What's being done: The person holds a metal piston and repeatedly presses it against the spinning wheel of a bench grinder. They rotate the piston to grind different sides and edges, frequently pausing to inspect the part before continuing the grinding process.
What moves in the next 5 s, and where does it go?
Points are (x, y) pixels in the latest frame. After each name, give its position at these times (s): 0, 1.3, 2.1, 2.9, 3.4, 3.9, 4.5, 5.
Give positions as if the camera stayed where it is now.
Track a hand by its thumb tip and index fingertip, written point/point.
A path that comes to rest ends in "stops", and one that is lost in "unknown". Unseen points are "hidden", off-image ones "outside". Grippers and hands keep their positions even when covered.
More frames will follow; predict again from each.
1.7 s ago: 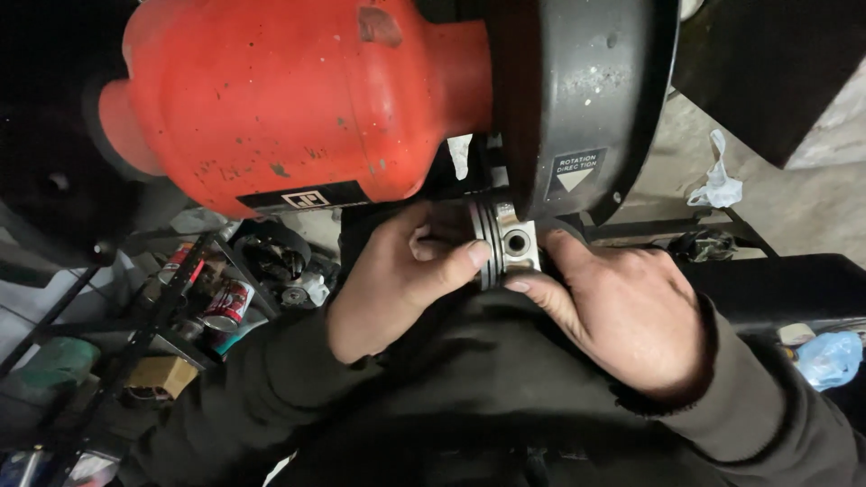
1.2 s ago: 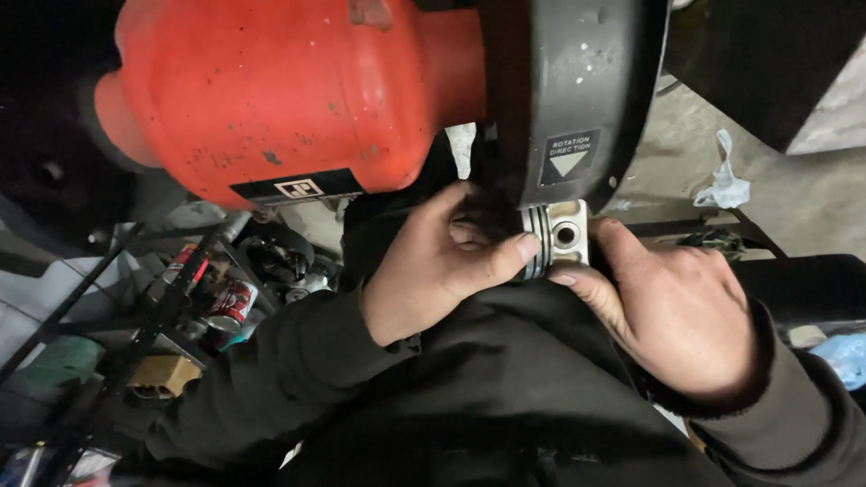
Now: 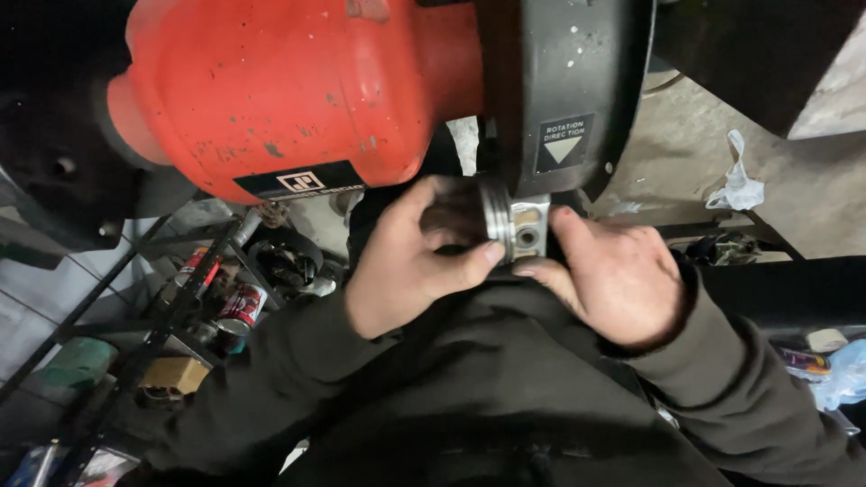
silver metal piston: (514, 225) (502, 226) (522, 256) (516, 232) (515, 179) (513, 191) (512, 200) (514, 189)
left hand: (493, 257)/(482, 196) (458, 194)/(494, 226) (489, 320)/(469, 204) (498, 296)/(484, 184) (502, 212)/(483, 164) (493, 199)/(488, 176) (481, 188)/(488, 188) (475, 158)/(506, 186)
right hand: (523, 276)/(556, 228) (510, 233)/(540, 219) (526, 293)/(574, 204) (529, 285)/(532, 187) (544, 208)/(546, 179) (539, 201)/(547, 187) (531, 223)/(560, 202) (528, 226)/(555, 175)

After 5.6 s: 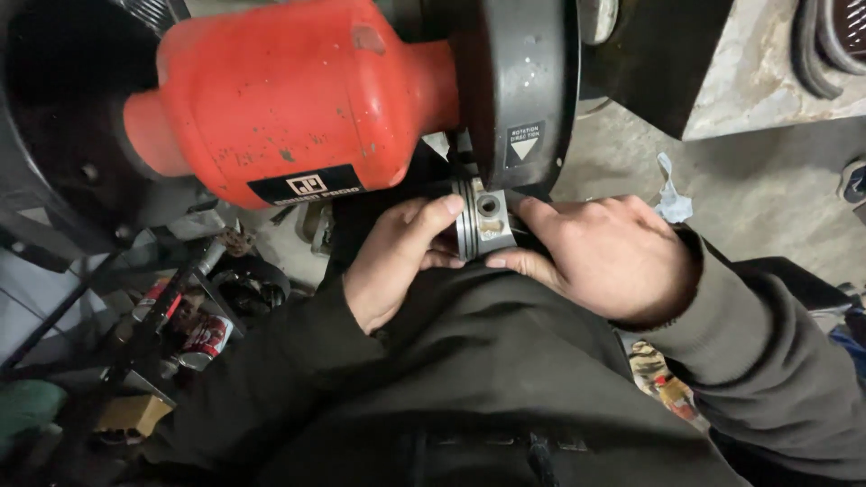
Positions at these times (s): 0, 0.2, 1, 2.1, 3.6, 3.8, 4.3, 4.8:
silver metal piston: (482, 218) (477, 219) (494, 224) (502, 207) (488, 203) (475, 206) stops
left hand: (450, 203)/(477, 216) (442, 205)/(470, 212) (466, 227)/(467, 196) (476, 213)/(471, 183) (452, 184)/(470, 196) (450, 203)/(457, 185) (456, 219)/(457, 176) (442, 182)/(464, 204)
right hand: (498, 265)/(517, 202) (491, 263)/(521, 207) (498, 267)/(527, 225) (505, 248)/(530, 203) (497, 252)/(525, 198) (492, 256)/(530, 212) (494, 241)/(514, 200) (493, 239)/(523, 193)

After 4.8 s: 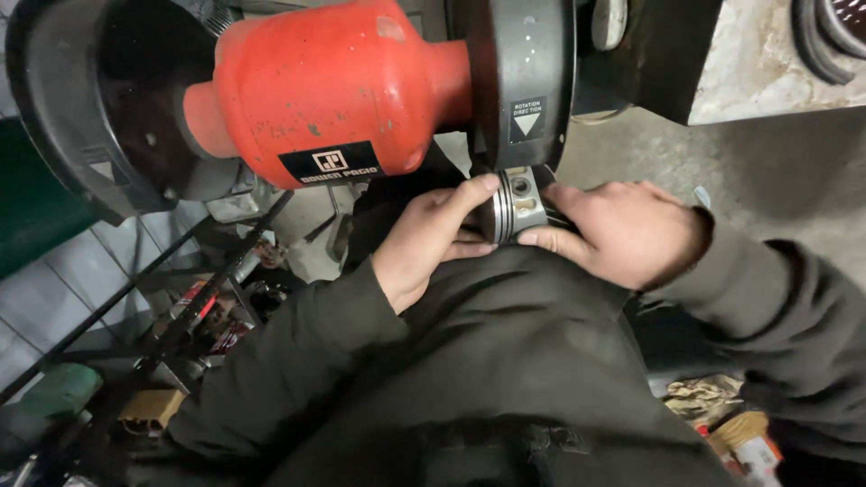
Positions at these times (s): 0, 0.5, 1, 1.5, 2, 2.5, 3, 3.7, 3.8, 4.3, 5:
silver metal piston: (517, 204) (520, 206) (527, 255) (571, 286) (542, 196) (528, 209) (523, 216) (532, 214) (521, 217) (516, 212) (496, 194)
left hand: (484, 181)/(500, 206) (480, 176)/(505, 203) (502, 316)/(490, 204) (529, 344)/(541, 250) (537, 244)/(506, 183) (518, 237)/(493, 197) (498, 222)/(494, 221) (499, 206)/(527, 223) (494, 207)/(521, 225) (483, 192)/(515, 207) (469, 223)/(485, 201)
right hand: (529, 238)/(557, 199) (522, 242)/(551, 212) (554, 278)/(578, 226) (573, 281)/(571, 222) (569, 239)/(574, 201) (558, 233)/(556, 192) (561, 227)/(563, 205) (567, 216)/(588, 224) (554, 219)/(566, 208) (534, 203)/(566, 222) (535, 214)/(547, 179)

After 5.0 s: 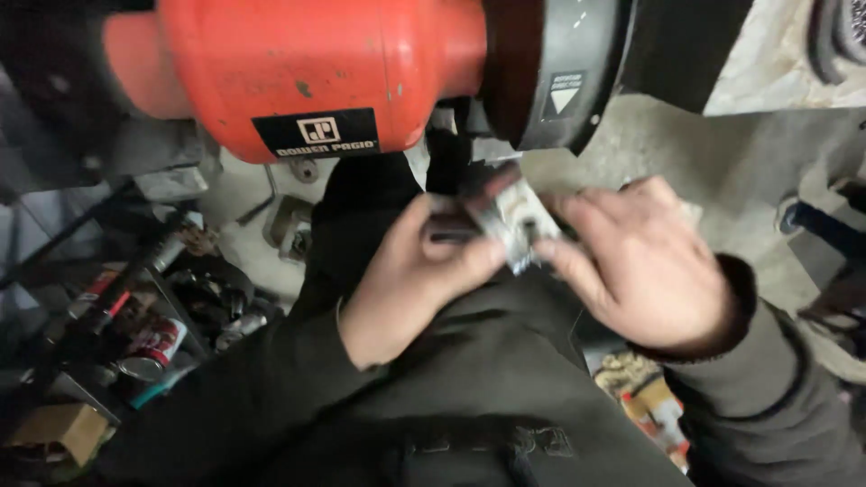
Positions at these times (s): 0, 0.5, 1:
silver metal piston: (509, 218) (584, 296) (533, 233)
left hand: (491, 249)/(495, 225) (543, 352)/(578, 258) (527, 274)/(499, 217)
right hand: (549, 237)/(555, 202) (588, 295)/(589, 220) (555, 275)/(561, 234)

